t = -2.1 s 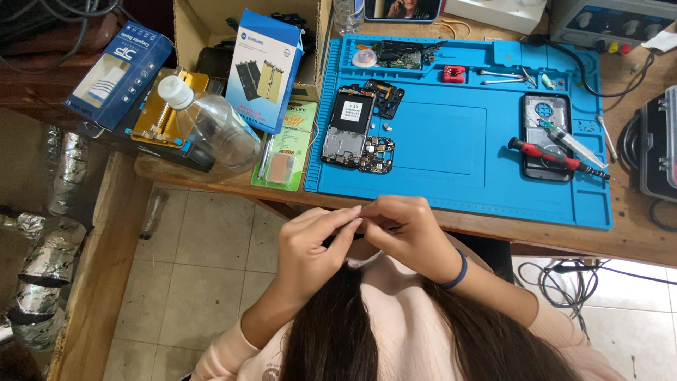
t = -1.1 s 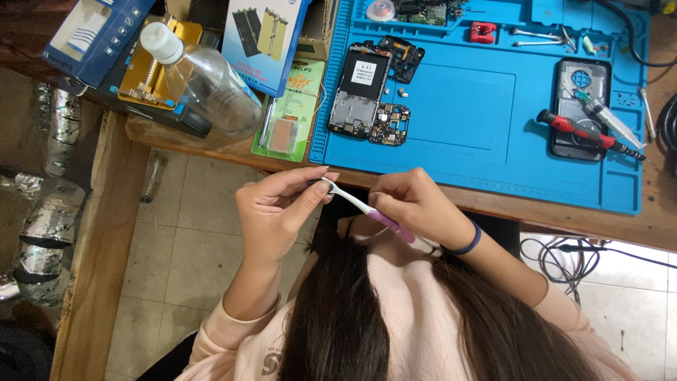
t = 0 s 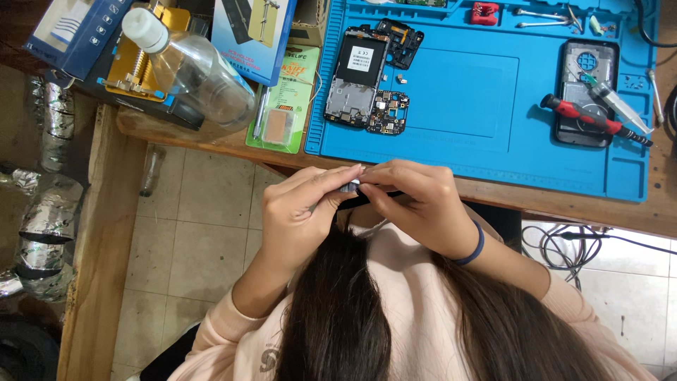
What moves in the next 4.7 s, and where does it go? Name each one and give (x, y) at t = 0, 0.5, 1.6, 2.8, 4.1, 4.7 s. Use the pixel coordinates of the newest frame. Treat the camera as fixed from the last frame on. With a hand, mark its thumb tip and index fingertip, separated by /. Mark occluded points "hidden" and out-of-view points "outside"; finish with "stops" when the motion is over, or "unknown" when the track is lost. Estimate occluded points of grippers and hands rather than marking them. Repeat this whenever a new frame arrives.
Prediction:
white and purple toothbrush: (354, 185) (353, 189) (386, 208) (383, 211) (391, 218) (391, 218)
left hand: (357, 183)/(362, 171) (356, 181)/(364, 171) (350, 189)/(344, 172) (351, 182)/(344, 166) (352, 172)/(348, 162) (349, 170)/(346, 161)
right hand: (368, 187)/(358, 180) (367, 183)/(353, 177) (401, 172)/(399, 202) (366, 178)/(350, 195) (353, 191)/(355, 209) (351, 189)/(362, 214)

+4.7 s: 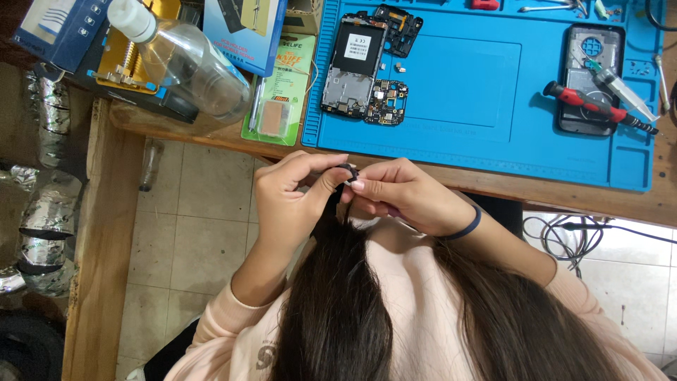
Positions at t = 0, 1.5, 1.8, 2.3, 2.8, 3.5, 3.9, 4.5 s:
white and purple toothbrush: (389, 211) (383, 209) (373, 201) (355, 182) hidden hidden hidden (373, 190)
left hand: (346, 162)/(342, 153) (344, 166)/(349, 154) (349, 167)/(352, 154) (357, 170)/(356, 158) (366, 176)/(366, 164) (368, 176)/(370, 166) (367, 173)/(368, 163) (337, 164)/(331, 152)
right hand: (348, 181)/(359, 207) (354, 175)/(353, 206) (357, 178)/(358, 211) (359, 176)/(362, 208) (362, 183)/(374, 209) (376, 184)/(382, 191) (376, 181)/(376, 182) (381, 166)/(369, 175)

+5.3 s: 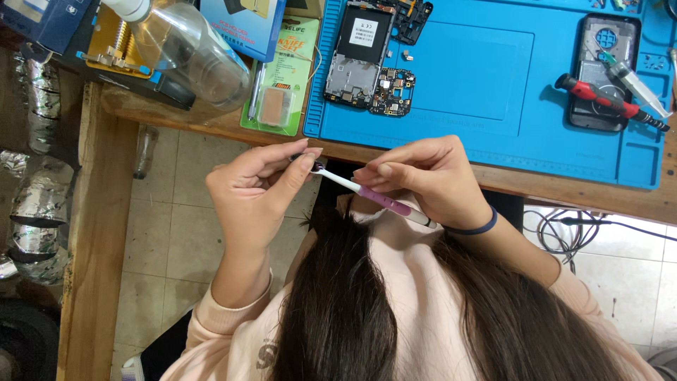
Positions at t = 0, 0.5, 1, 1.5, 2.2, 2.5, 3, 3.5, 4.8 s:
white and purple toothbrush: (370, 195) (374, 194) (358, 183) (361, 184) (394, 185) (389, 186) (380, 186) (395, 212) (376, 193)
left hand: (315, 157)/(304, 141) (325, 162)/(315, 145) (353, 167)/(352, 151) (358, 171)/(360, 156) (370, 170)/(373, 161) (370, 169)/(376, 158) (359, 172)/(362, 161) (339, 177)/(334, 158) (352, 165)/(353, 153)
right hand: (378, 174)/(371, 166) (365, 166)/(362, 158) (362, 179)/(360, 179) (366, 181)/(369, 183) (371, 175)/(374, 181) (376, 171)/(375, 178) (399, 150)/(398, 161) (376, 176)/(366, 175) (364, 180)/(361, 186)

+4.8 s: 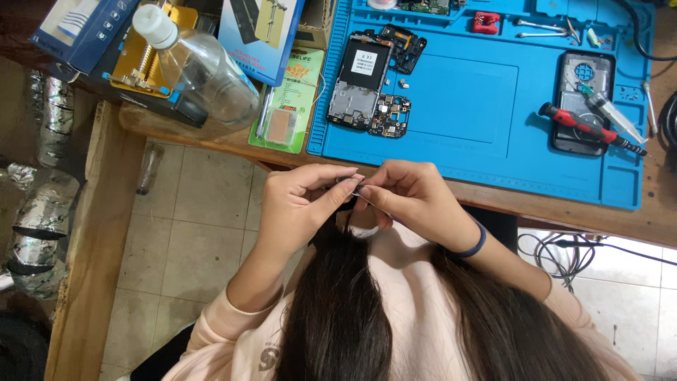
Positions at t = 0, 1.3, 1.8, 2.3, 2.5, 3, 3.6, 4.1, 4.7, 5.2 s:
white and purple toothbrush: (374, 206) (358, 191) hidden hidden hidden hidden (379, 201) (393, 211) (363, 193) (385, 208)
left hand: (352, 180)/(354, 168) (355, 175)/(360, 170) (362, 177)/(365, 171) (364, 179)/(366, 172) (365, 181)/(368, 173) (376, 183)/(383, 175) (372, 177)/(377, 165) (367, 173)/(372, 165) (364, 173)/(363, 165) (361, 176)/(359, 167)
right hand: (363, 194)/(360, 199) (366, 192)/(364, 194) (364, 201)/(368, 195) (368, 202)/(369, 197) (369, 203)/(369, 200) (376, 195)/(374, 196) (374, 195)/(377, 192) (370, 187)/(370, 190) (367, 192)/(366, 185) (381, 186)/(377, 190)

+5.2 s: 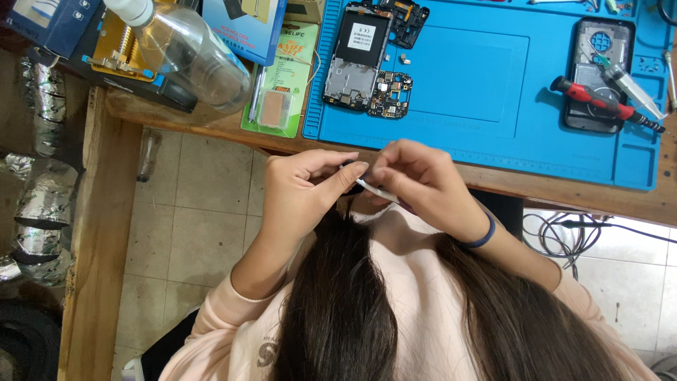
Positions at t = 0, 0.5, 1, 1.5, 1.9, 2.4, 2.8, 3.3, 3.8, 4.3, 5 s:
white and purple toothbrush: (385, 195) (379, 197) (355, 176) (370, 181) (361, 181) (356, 181) (357, 182) (357, 182) (357, 183) (344, 180) (358, 187)
left hand: (359, 162)/(357, 152) (353, 167)/(351, 155) (359, 161)/(352, 148) (363, 166)/(361, 150) (348, 160)/(351, 155) (349, 166)/(351, 163) (349, 168)/(351, 163) (348, 167)/(351, 162) (353, 169)/(354, 164) (365, 181)/(362, 172) (351, 173)/(355, 175)
right hand: (380, 172)/(376, 176) (377, 180)/(377, 172) (364, 175)/(361, 178) (379, 173)/(372, 180) (369, 181)/(362, 165) (365, 181)/(361, 182) (368, 181)/(367, 191) (367, 186)/(363, 192) (367, 183)/(360, 184) (373, 182)/(370, 192) (367, 187)/(365, 191)

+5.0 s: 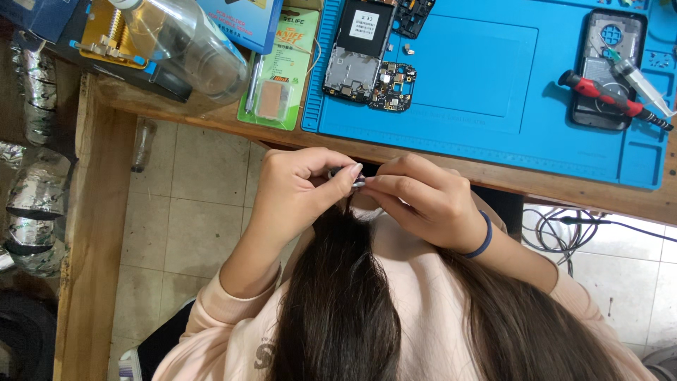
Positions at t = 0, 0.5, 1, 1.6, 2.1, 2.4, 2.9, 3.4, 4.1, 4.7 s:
white and purple toothbrush: (360, 183) (342, 174) (360, 179) (358, 179) (358, 180) (358, 180) (354, 181) (357, 181) (358, 184) (363, 184)
left hand: (353, 168)/(357, 170) (366, 176)/(363, 167) (355, 174)/(360, 167) (354, 171)/(359, 163) (354, 170)/(359, 164) (352, 170)/(357, 163) (351, 169)/(357, 163) (353, 171)/(358, 164) (356, 169)/(362, 163) (359, 173)/(366, 167)

